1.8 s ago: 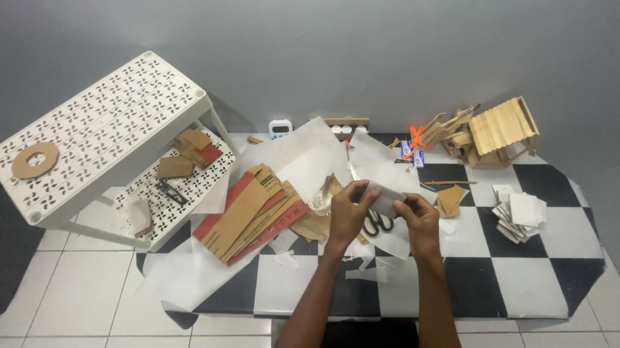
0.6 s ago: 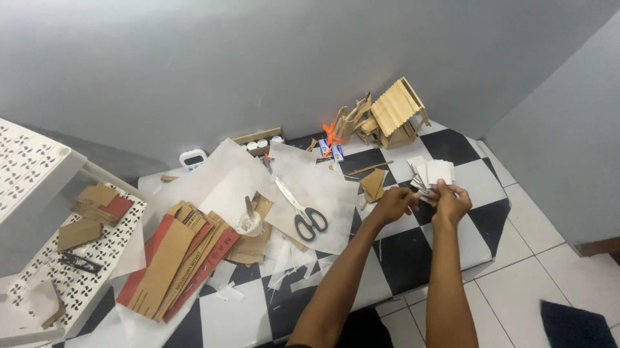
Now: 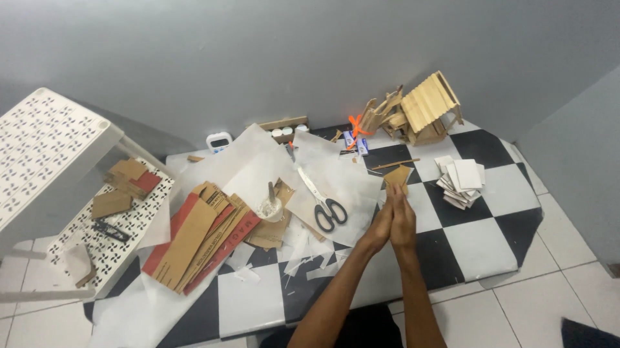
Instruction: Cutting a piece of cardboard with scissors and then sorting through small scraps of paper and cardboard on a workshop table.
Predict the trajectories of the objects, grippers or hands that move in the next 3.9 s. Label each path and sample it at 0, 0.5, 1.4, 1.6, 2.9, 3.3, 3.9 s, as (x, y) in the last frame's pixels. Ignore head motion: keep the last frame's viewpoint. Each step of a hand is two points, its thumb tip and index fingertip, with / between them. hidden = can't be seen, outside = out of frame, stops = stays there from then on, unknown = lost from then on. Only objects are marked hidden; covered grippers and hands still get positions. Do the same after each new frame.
black-handled scissors: (323, 202) (326, 200) (348, 190) (342, 191) (353, 190) (358, 176) (376, 173)
brown cardboard piece: hidden hidden (325, 207) (323, 215) (320, 160) (308, 155) (306, 153)
small white paper sheet: (337, 186) (341, 181) (339, 172) (342, 178) (337, 211) (329, 201) (307, 217)
left hand: (395, 190)/(402, 190) (306, 193)/(315, 188) (326, 216)/(308, 196) (324, 218)/(308, 198) (292, 156)/(295, 149) (293, 167)/(291, 163) (305, 170)/(305, 164)
right hand: (400, 193)/(394, 184) (318, 235)/(328, 206) (344, 203)/(347, 196) (340, 208)/(343, 207) (358, 201)/(353, 178) (365, 190)/(362, 166) (350, 190)/(365, 171)

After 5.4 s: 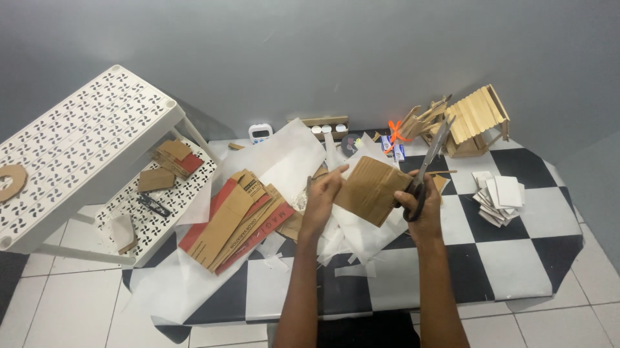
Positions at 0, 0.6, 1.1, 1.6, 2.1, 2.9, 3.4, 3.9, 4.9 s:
black-handled scissors: (422, 175) (408, 179) (407, 177) (385, 197) (381, 203) (383, 197) (383, 200) (387, 205) (403, 189)
brown cardboard piece: (372, 190) (362, 168) (359, 136) (355, 144) (353, 154) (356, 161) (354, 162) (359, 170) (371, 180)
left hand: (343, 173)/(348, 165) (374, 179)/(372, 172) (369, 151)/(368, 151) (377, 166)/(363, 157) (374, 178)/(362, 167) (379, 185)/(366, 171) (381, 182)/(367, 172) (387, 193)/(376, 185) (396, 202)/(383, 192)
right hand: (392, 193)/(409, 173) (378, 181)/(400, 171) (379, 186)/(395, 174) (369, 215)/(372, 196) (368, 218)/(368, 203) (371, 213)/(371, 202) (370, 215)/(372, 208) (372, 210)/(375, 205) (388, 195)/(393, 194)

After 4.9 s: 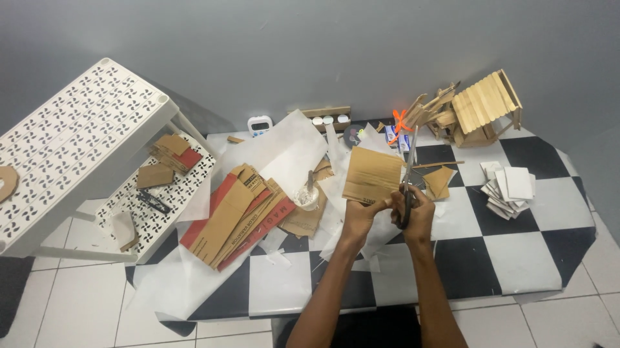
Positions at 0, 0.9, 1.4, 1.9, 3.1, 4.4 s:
black-handled scissors: (407, 184) (384, 205) (381, 205) (384, 201) (384, 201) (387, 212)
brown cardboard piece: (373, 176) (371, 159) (374, 159) (377, 167) (375, 180) (358, 161)
left hand: (400, 199)/(386, 188) (370, 186)/(365, 173) (374, 177)/(371, 172) (381, 188)/(376, 187) (376, 169)/(370, 174) (352, 169)/(341, 163)
right hand: (391, 191)/(397, 189) (373, 226)/(374, 210) (370, 224)/(372, 213) (370, 213)/(372, 205) (370, 213)/(376, 212) (376, 224)/(377, 208)

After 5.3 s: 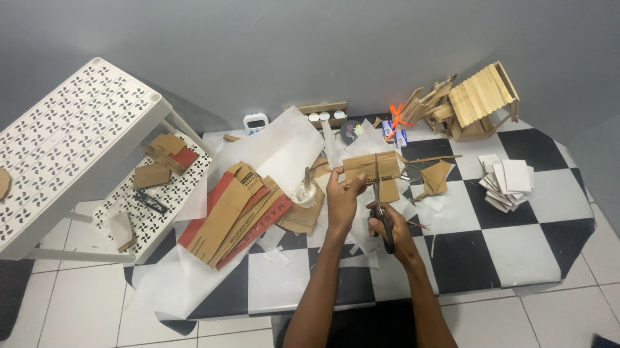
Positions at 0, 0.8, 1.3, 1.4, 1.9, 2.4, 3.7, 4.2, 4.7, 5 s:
black-handled scissors: (379, 203) (381, 197) (383, 197) (386, 196) (389, 187) (381, 191) (343, 196) stops
brown cardboard piece: (371, 168) (374, 172) (366, 175) (365, 175) (294, 109) (301, 170) (332, 185) (328, 185) (267, 186) (272, 180)
large white paper sheet: (263, 165) (263, 165) (263, 165) (263, 165) (263, 165) (263, 165) (260, 168) (250, 162) stops
left hand: (365, 174)/(354, 164) (370, 178)/(361, 167) (371, 181)/(362, 169) (370, 181)/(362, 169) (284, 107)/(290, 100) (306, 172)/(294, 158) (295, 206)/(273, 189) (265, 189)/(264, 189) (259, 196)/(258, 196) (268, 197)/(267, 187)
right hand: (369, 219)/(366, 208) (370, 206)/(369, 202) (371, 208)/(374, 203) (372, 206)/(377, 199) (397, 197)/(400, 188) (399, 197)/(398, 202) (335, 187)/(335, 185) (334, 187)/(333, 185) (297, 207)/(315, 155) (301, 203)/(317, 163)

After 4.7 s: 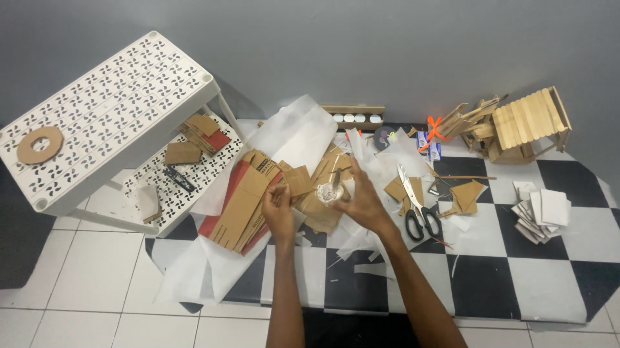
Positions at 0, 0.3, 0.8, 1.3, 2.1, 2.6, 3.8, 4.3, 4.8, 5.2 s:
brown cardboard piece: (297, 181) (302, 175) (359, 143) (361, 133) (363, 138) (364, 135) (366, 138) (344, 158) (322, 169) (303, 155)
small white glue cup: (329, 191) (334, 190) (349, 176) (356, 173) (356, 179) (358, 178) (359, 179) (348, 192) (336, 197) (326, 196)
metal glue spreader: (336, 177) (340, 176) (365, 165) (380, 181) (380, 187) (380, 196) (383, 199) (372, 185) (357, 180) (366, 179)
left hand: (289, 189)/(287, 189) (297, 191)/(295, 181) (343, 158)/(348, 148) (346, 157)/(349, 139) (347, 162)/(351, 144) (348, 161)/(351, 142) (346, 160)/(350, 143) (338, 181)/(338, 164) (318, 188)/(317, 175) (301, 168)/(300, 162)
right hand: (326, 206)/(350, 156) (329, 203)/(350, 164) (356, 186)/(379, 153) (398, 195)/(394, 192) (395, 201)/(392, 202) (393, 207)/(390, 209) (401, 204)/(400, 200) (376, 195)/(372, 194) (362, 194)/(359, 193) (374, 188)/(370, 189)

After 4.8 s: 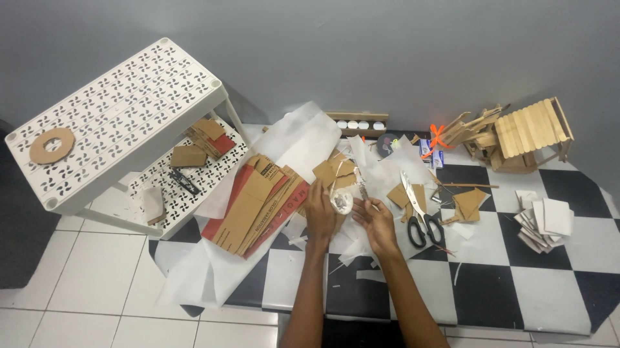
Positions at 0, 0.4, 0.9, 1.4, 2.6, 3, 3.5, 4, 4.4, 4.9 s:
brown cardboard piece: (327, 173) (310, 159) (345, 136) (367, 168) (369, 175) (360, 172) (351, 175) (355, 180) (364, 183) (364, 183)
metal glue spreader: (361, 186) (370, 184) (440, 173) (422, 183) (405, 181) (377, 185) (378, 192) (390, 188) (384, 188) (390, 189)
left hand: (323, 192)/(322, 179) (308, 172)/(306, 166) (345, 147)/(331, 143) (367, 174)/(361, 166) (357, 177)/(360, 167) (347, 174)/(352, 166) (336, 179)/(338, 170) (340, 184)/(347, 175) (347, 188)/(354, 179) (348, 187)/(354, 175)
right hand: (367, 199)/(363, 198) (379, 194)/(375, 194) (451, 184)/(440, 183) (432, 196)/(428, 186) (429, 197)/(427, 193) (396, 205)/(387, 197) (400, 204)/(397, 199) (409, 199)/(400, 195) stops

